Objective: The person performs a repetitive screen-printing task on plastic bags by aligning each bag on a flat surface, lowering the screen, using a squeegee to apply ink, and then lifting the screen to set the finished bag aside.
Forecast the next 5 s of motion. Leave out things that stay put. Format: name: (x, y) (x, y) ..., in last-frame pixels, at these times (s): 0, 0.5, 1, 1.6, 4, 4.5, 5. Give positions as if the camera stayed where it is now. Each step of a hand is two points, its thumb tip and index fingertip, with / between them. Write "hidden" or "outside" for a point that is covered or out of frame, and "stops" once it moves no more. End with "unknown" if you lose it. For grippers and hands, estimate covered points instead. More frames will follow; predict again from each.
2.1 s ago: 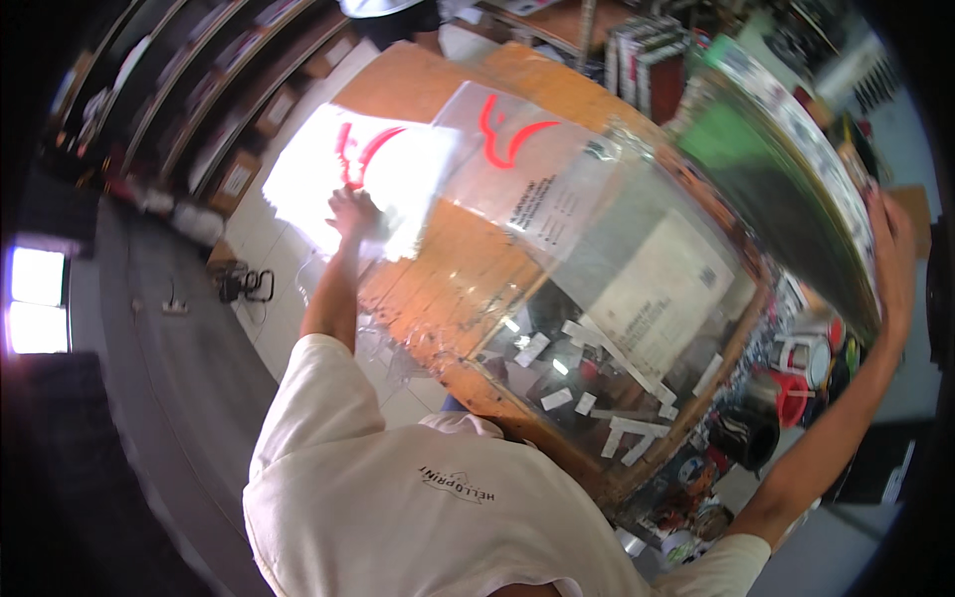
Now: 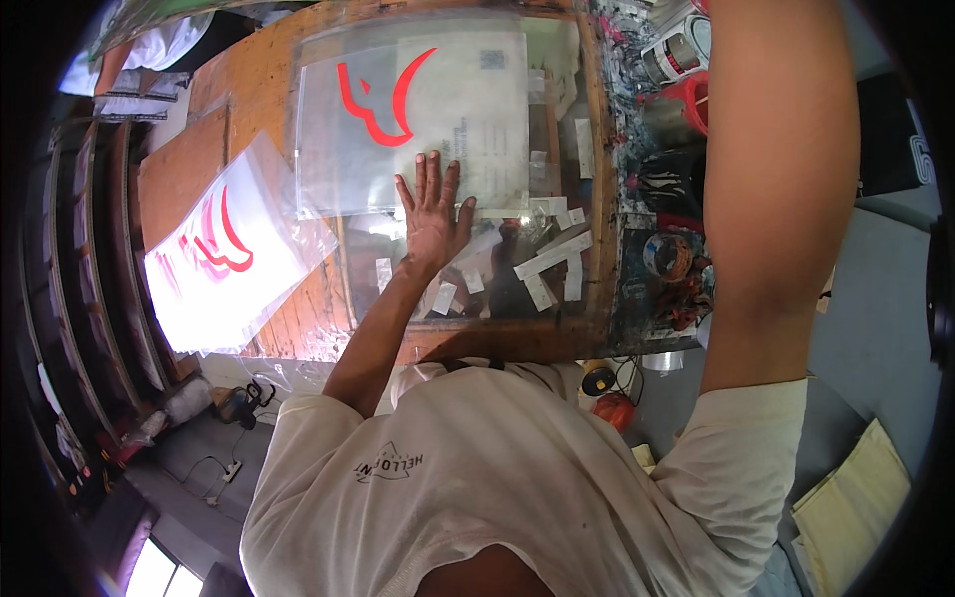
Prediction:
hinged screen-printing frame with green mesh: hidden (317, 2) (448, 117) (444, 120) hidden hidden outside
wooden squeegee: hidden hidden (464, 121) (477, 79) hidden hidden hidden
clear plastic bag with red logo: (413, 119) (410, 115) (292, 152) (292, 152) (427, 130) (329, 144) (152, 65)
left hand: (469, 200)/(453, 162) (471, 200)/(460, 163) (403, 265)/(420, 263) (419, 270)/(428, 274) (310, 141)/(293, 154) (216, 189)/(197, 200) (337, 234)/(328, 228)

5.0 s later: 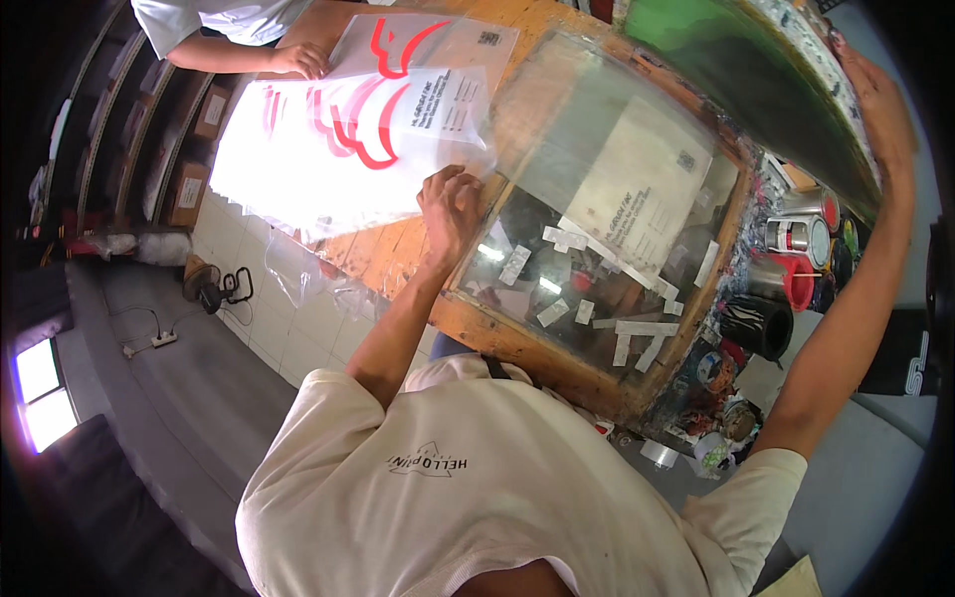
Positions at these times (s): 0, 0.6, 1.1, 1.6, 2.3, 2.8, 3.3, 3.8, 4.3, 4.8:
hinged screen-printing frame with green mesh: (754, 82) hidden hidden hidden (637, 181) (638, 184) (635, 184) (682, 184) (791, 83) (780, 84)
wooden squeegee: hidden hidden hidden hidden (621, 259) (626, 247) (680, 136) (665, 266) hidden hidden
clear plastic bag with red logo: (391, 137) (607, 154) (609, 163) (602, 155) (543, 105) (543, 105) (543, 105) (543, 105) (598, 163) (519, 119)
left hand: (487, 199)/(481, 189) (634, 231)/(646, 194) (607, 246)/(615, 208) (607, 249)/(618, 215) (553, 258)/(551, 257) (543, 275)/(548, 274) (537, 278)/(537, 276) (571, 252)/(578, 247) (509, 98)/(487, 102) (427, 74)/(409, 72)

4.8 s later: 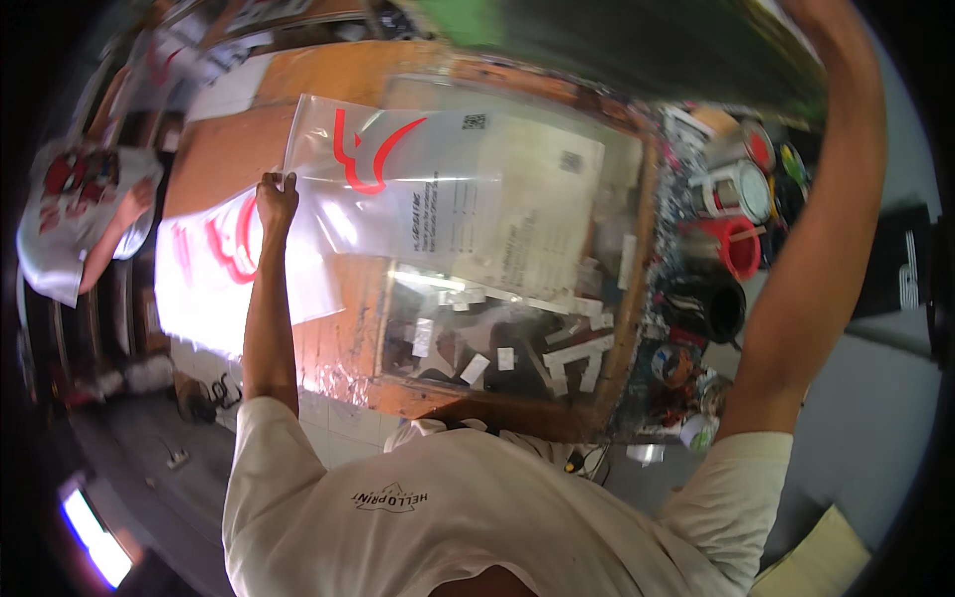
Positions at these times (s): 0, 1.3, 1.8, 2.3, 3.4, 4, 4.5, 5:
hinged screen-printing frame with green mesh: (627, 45) (658, 112) hidden hidden (519, 209) (524, 210) (528, 209) (520, 217)
wooden squeegee: hidden hidden hidden hidden (552, 171) (526, 323) (546, 184) (527, 277)
clear plastic bag with red logo: (395, 179) (293, 35) (293, 35) (293, 35) (293, 35) (293, 35) (293, 35) hidden
clear plastic bag with red logo: (242, 266) (460, 198) (483, 194) (482, 190) (383, 189) stops
left hand: (295, 171)/(282, 173) (528, 246)/(525, 204) (515, 275)/(508, 236) (518, 281)/(513, 242) (463, 341)/(467, 343) (464, 330)/(473, 324) (459, 338)/(472, 334) (463, 341)/(464, 339)

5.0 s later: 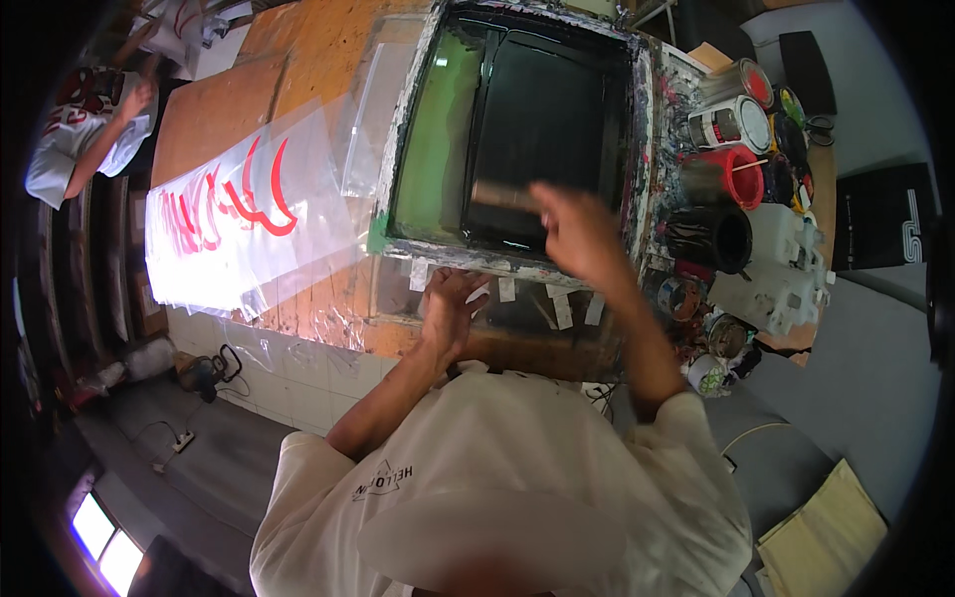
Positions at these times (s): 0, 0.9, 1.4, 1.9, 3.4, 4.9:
hinged screen-printing frame with green mesh: (515, 142) hidden hidden outside hidden (522, 134)
wooden squeegee: (525, 200) hidden hidden hidden hidden (541, 107)
clear plastic bag with red logo: (372, 122) (476, 134) (487, 134) (285, 142) (219, 6) (219, 6)
clear plastic bag with red logo: (266, 201) (266, 201) (266, 201) (266, 201) (472, 122) (371, 118)
left hand: (460, 272)/(462, 271) (395, 130)/(374, 129) (391, 104)/(381, 107) (218, 154)/(195, 160) (511, 210)/(502, 166) (449, 272)/(453, 272)

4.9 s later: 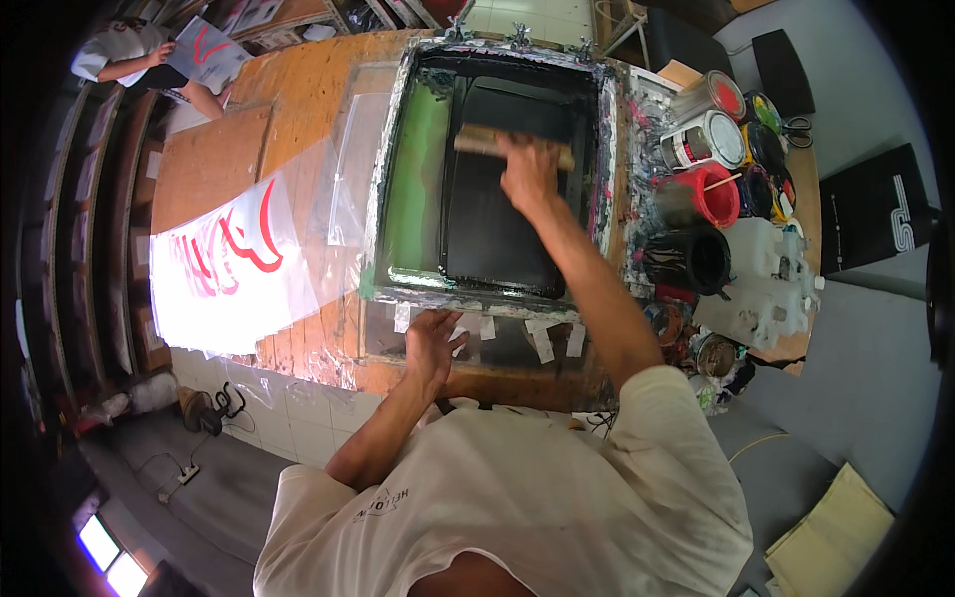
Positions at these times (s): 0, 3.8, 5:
wooden squeegee: (513, 148) hidden (505, 226)
clear plastic bag with red logo: (251, 251) (450, 167) (351, 169)
left hand: (433, 313)/(438, 313) (495, 251)/(491, 216) (448, 316)/(449, 313)
right hand: (512, 169)/(501, 137) outside (516, 248)/(492, 216)

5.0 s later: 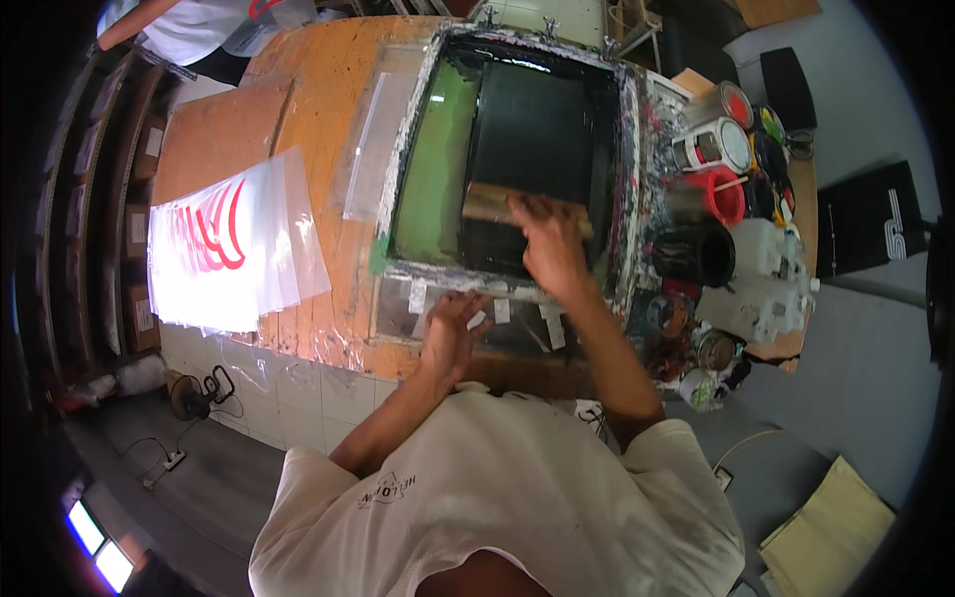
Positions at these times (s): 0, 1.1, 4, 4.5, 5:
wooden squeegee: (527, 210) (541, 92) hidden hidden hidden
clear plastic bag with red logo: (242, 239) (242, 239) (478, 149) stops
left hand: (465, 297)/(466, 294) (452, 294)/(459, 294) (530, 198)/(523, 157) (511, 239)/(496, 196) (514, 234)/(501, 192)
right hand: (535, 233)/(515, 200) (539, 103)/(527, 83) unknown

